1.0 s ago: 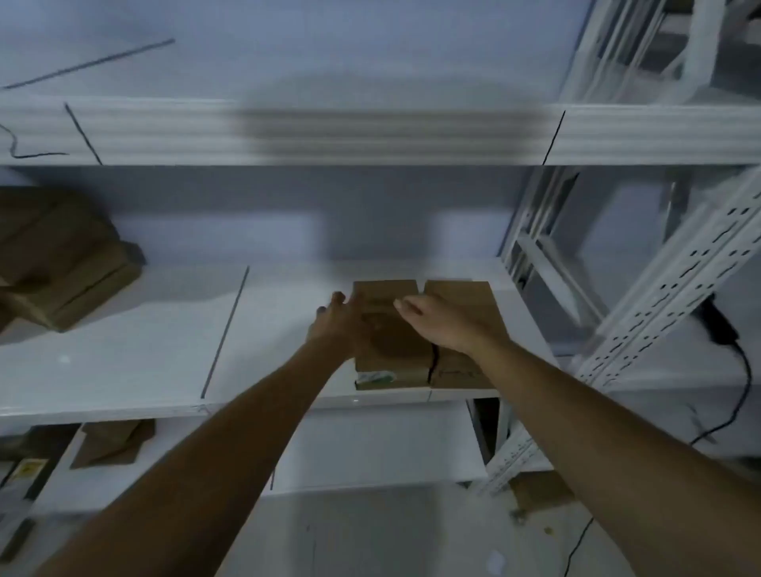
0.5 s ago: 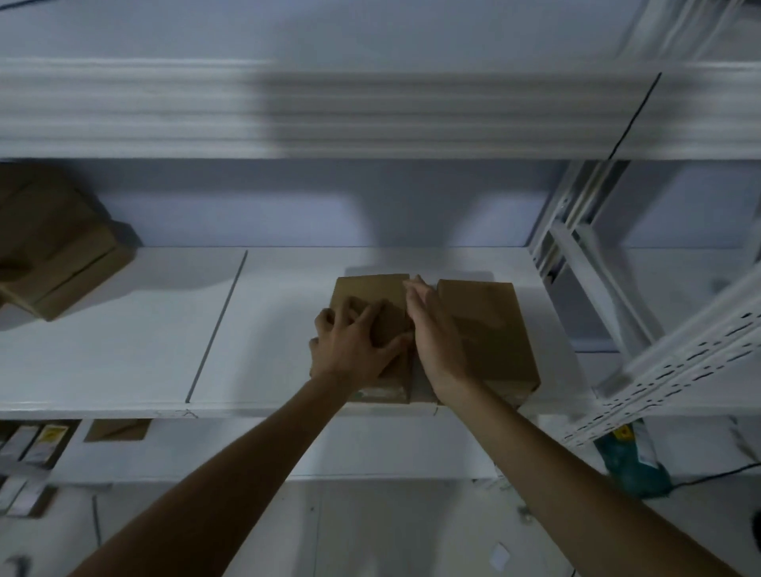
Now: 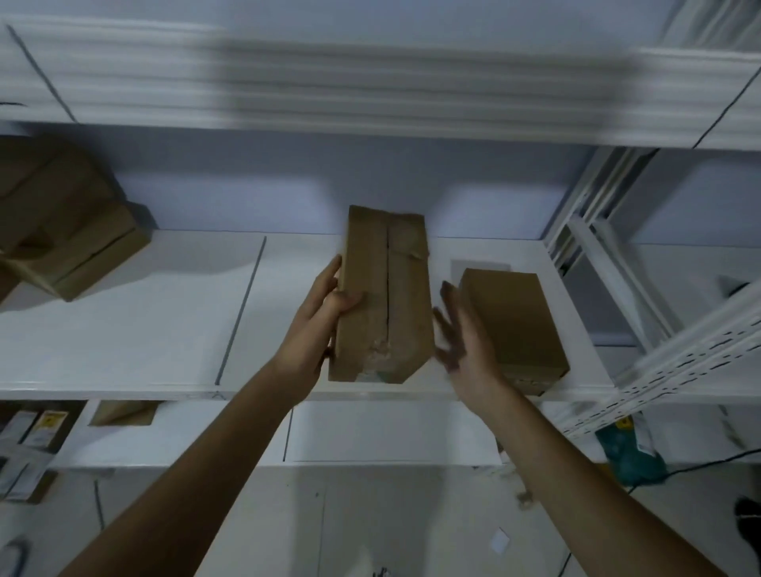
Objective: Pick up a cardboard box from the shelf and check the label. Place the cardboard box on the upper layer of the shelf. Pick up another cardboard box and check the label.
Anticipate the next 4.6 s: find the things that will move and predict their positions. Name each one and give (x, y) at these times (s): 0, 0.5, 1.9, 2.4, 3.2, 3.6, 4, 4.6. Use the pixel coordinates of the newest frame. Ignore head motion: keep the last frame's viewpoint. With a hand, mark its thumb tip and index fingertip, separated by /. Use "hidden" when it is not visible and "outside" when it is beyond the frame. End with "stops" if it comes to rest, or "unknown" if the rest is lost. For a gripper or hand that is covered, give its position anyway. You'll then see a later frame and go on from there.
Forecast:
cardboard box with green and white tape: (383, 295) (342, 332) outside hidden outside outside stops
left hand: (355, 284)/(348, 255) (238, 345)/(239, 296) unknown
right hand: (446, 286)/(438, 285) (372, 342)/(355, 329) unknown

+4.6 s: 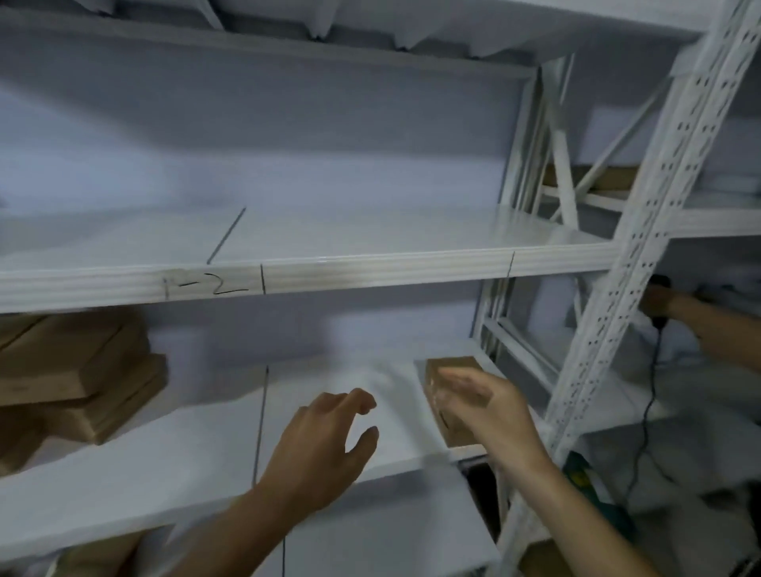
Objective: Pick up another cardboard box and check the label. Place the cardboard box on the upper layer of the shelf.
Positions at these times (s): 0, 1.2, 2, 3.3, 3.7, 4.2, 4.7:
cardboard box with handwritten numbers: (454, 399) (471, 373) (497, 381) (488, 337) (296, 385) (148, 227) (175, 214)
left hand: (379, 418)/(379, 393) (424, 388)/(413, 370) (485, 365)/(494, 373) (524, 388)/(483, 381) (177, 551)/(159, 437) (51, 294)/(27, 206) (129, 172)/(139, 192)
right hand: (434, 397)/(435, 376) (491, 375)/(484, 365) (548, 362)/(516, 373) (558, 402)/(550, 337) (369, 500)/(377, 396) (144, 278)/(235, 216) (194, 165)/(179, 177)

